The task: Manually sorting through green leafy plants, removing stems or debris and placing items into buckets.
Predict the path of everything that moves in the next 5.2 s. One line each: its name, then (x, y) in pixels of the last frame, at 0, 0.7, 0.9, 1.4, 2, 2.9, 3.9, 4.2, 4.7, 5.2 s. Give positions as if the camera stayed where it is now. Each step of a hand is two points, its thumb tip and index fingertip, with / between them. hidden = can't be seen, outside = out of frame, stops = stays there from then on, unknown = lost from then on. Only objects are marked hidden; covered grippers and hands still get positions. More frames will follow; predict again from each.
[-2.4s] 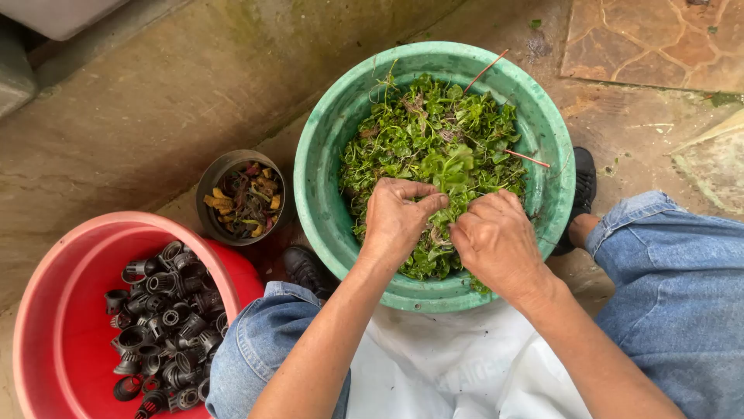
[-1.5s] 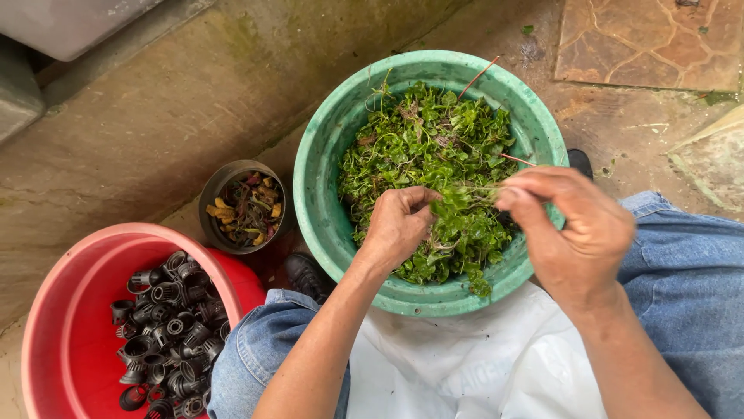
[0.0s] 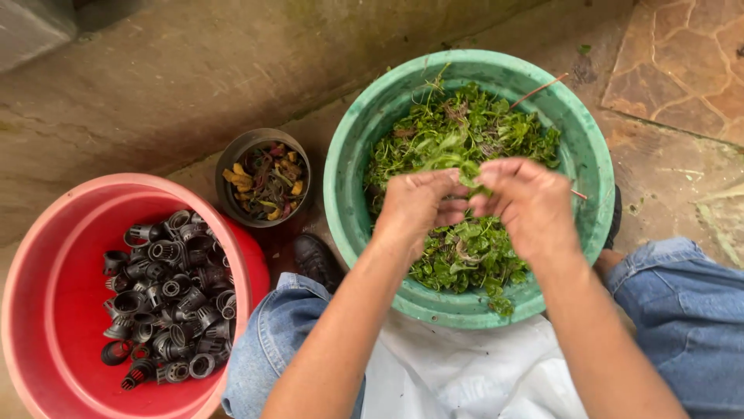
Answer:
small bunch of green sprigs: (456, 165) (445, 139) (467, 133) (508, 169) (467, 189) (439, 137) (483, 169) (431, 130) (492, 154) (498, 149)
left hand: (457, 178)/(463, 181) (439, 155)/(429, 152) (467, 160)/(461, 146) (488, 184)/(488, 159) (466, 169)/(480, 185) (436, 134)/(447, 130) (471, 159)/(471, 160) (427, 132)/(432, 135) (502, 180)/(511, 164) (480, 151)/(491, 153)
right hand: (491, 174)/(488, 167) (488, 242)/(487, 233) (512, 234)/(533, 184) (536, 202)/(535, 180) (556, 186)/(552, 153) (514, 204)/(534, 208) (509, 209)/(504, 189) (505, 229)/(502, 220) (587, 184)/(582, 165) (530, 206)/(534, 190)

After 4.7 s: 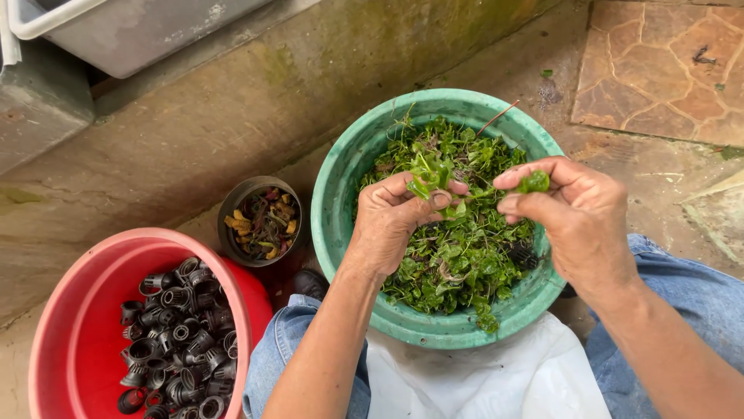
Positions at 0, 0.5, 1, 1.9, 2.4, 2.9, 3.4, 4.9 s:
small bunch of green sprigs: (431, 177) (439, 172) (443, 161) (455, 179) (444, 182) (432, 175) (509, 175) (467, 156)
left hand: (443, 199)/(449, 184) (423, 175)/(434, 176) (448, 191)/(458, 180) (465, 210)/(467, 201) (447, 204)/(447, 200) (434, 200)/(433, 196) (474, 229)/(475, 228) (404, 193)/(405, 189)
right hand: (516, 193)/(510, 177) (475, 218)/(477, 204) (472, 209)/(463, 210) (486, 202)/(482, 189) (464, 219)/(466, 208) (465, 225)/(466, 222) (517, 187)/(515, 182) (496, 177)/(492, 174)

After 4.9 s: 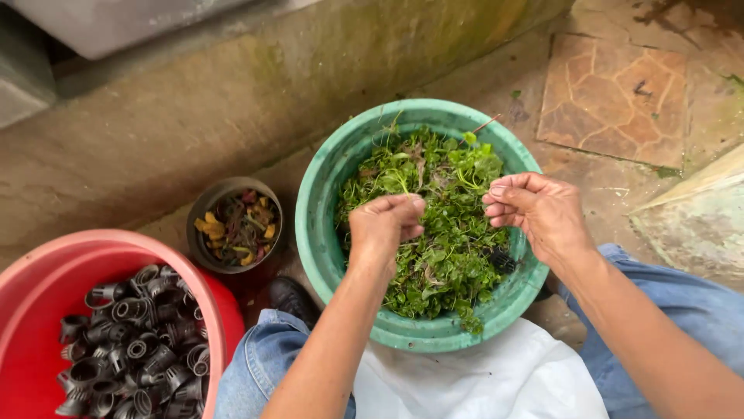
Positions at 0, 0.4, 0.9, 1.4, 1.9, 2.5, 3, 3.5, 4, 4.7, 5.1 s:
small bunch of green sprigs: (474, 169) (481, 162) (491, 182) (485, 194) (454, 182) (438, 181) (443, 176) (488, 199) (476, 194) (489, 213) (472, 208)
left hand: (415, 200)/(415, 197) (454, 208)/(457, 198) (465, 209)/(470, 205) (476, 217)/(473, 222) (469, 208)/(467, 209) (458, 201)/(460, 199) (458, 200)/(454, 202) (492, 238)/(495, 224) (481, 223)/(488, 221) (489, 251)/(494, 234) (482, 237)/(485, 226)
right hand: (502, 190)/(497, 187) (521, 193)/(516, 185) (501, 216)/(492, 215) (501, 211)/(492, 209) (500, 246)/(514, 224) (506, 231)/(507, 221) (496, 237)/(497, 229) (513, 227)/(512, 220) (507, 236)/(519, 222) (511, 231)/(520, 216) (506, 229)/(511, 221)

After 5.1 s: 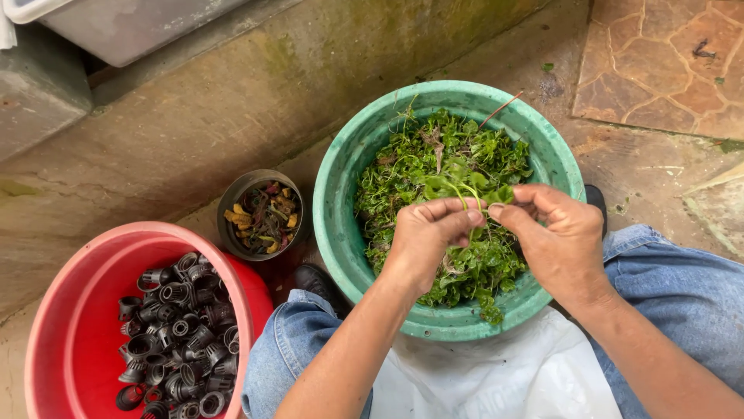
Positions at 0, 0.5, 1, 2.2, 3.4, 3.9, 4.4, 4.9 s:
small bunch of green sprigs: (465, 189) (430, 177) (433, 179) (433, 185) outside outside hidden hidden
left hand: (477, 219)/(481, 207) (451, 189)/(458, 192) (454, 198)/(466, 195) (456, 199)/(465, 212) (412, 218)/(434, 220) (341, 199)/(359, 198) (356, 165)/(357, 154) (326, 167)/(331, 159)
right hand: (501, 209)/(507, 200) (475, 232)/(472, 217) (477, 217)/(477, 208) (473, 225)/(465, 209) outside outside unknown

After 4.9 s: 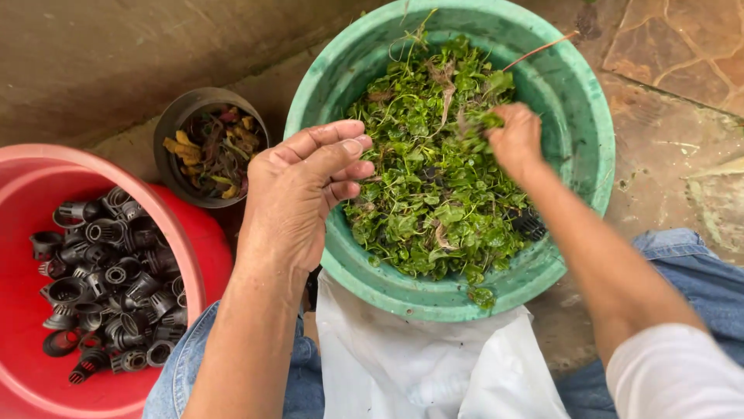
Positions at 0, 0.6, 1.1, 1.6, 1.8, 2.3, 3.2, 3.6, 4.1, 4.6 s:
pile of leafy greens: (436, 165) (436, 165) (436, 165) (433, 182) (458, 162) (444, 177) (464, 171) (448, 175) (426, 183) (429, 164)
left hand: (355, 147)/(360, 131) (320, 118)/(332, 98) (298, 110)/(310, 89) (305, 107)/(318, 103) (294, 104)/(306, 95) (278, 107)/(297, 83) (317, 104)/(339, 85) (305, 130)/(326, 113) (288, 119)/(310, 99) (303, 107)/(323, 89)
right hand: (495, 138)/(495, 116) (512, 103)/(501, 107) (475, 157)/(474, 134) (425, 171)/(435, 129) (407, 244)/(398, 231) (412, 117)/(422, 82) (488, 66)/(489, 66) (425, 96)/(414, 86) (398, 93)/(401, 76) (326, 130)/(351, 131)

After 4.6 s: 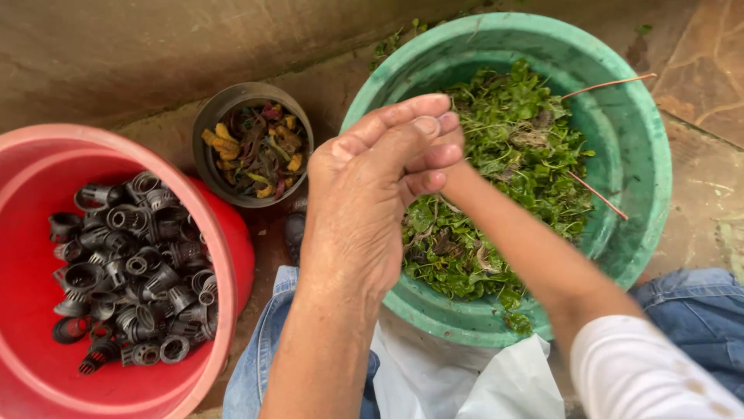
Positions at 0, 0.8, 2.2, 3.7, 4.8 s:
thin reddish stick: (607, 84) (607, 84) (598, 139) (583, 123) (588, 124)
left hand: (429, 122)/(443, 104) (413, 125)/(425, 102) (426, 107)/(438, 91) stops
right hand: (382, 134)/(406, 138) (409, 152)/(404, 131) (506, 127)/(497, 110) (605, 126)/(595, 111) (598, 72)/(602, 44)

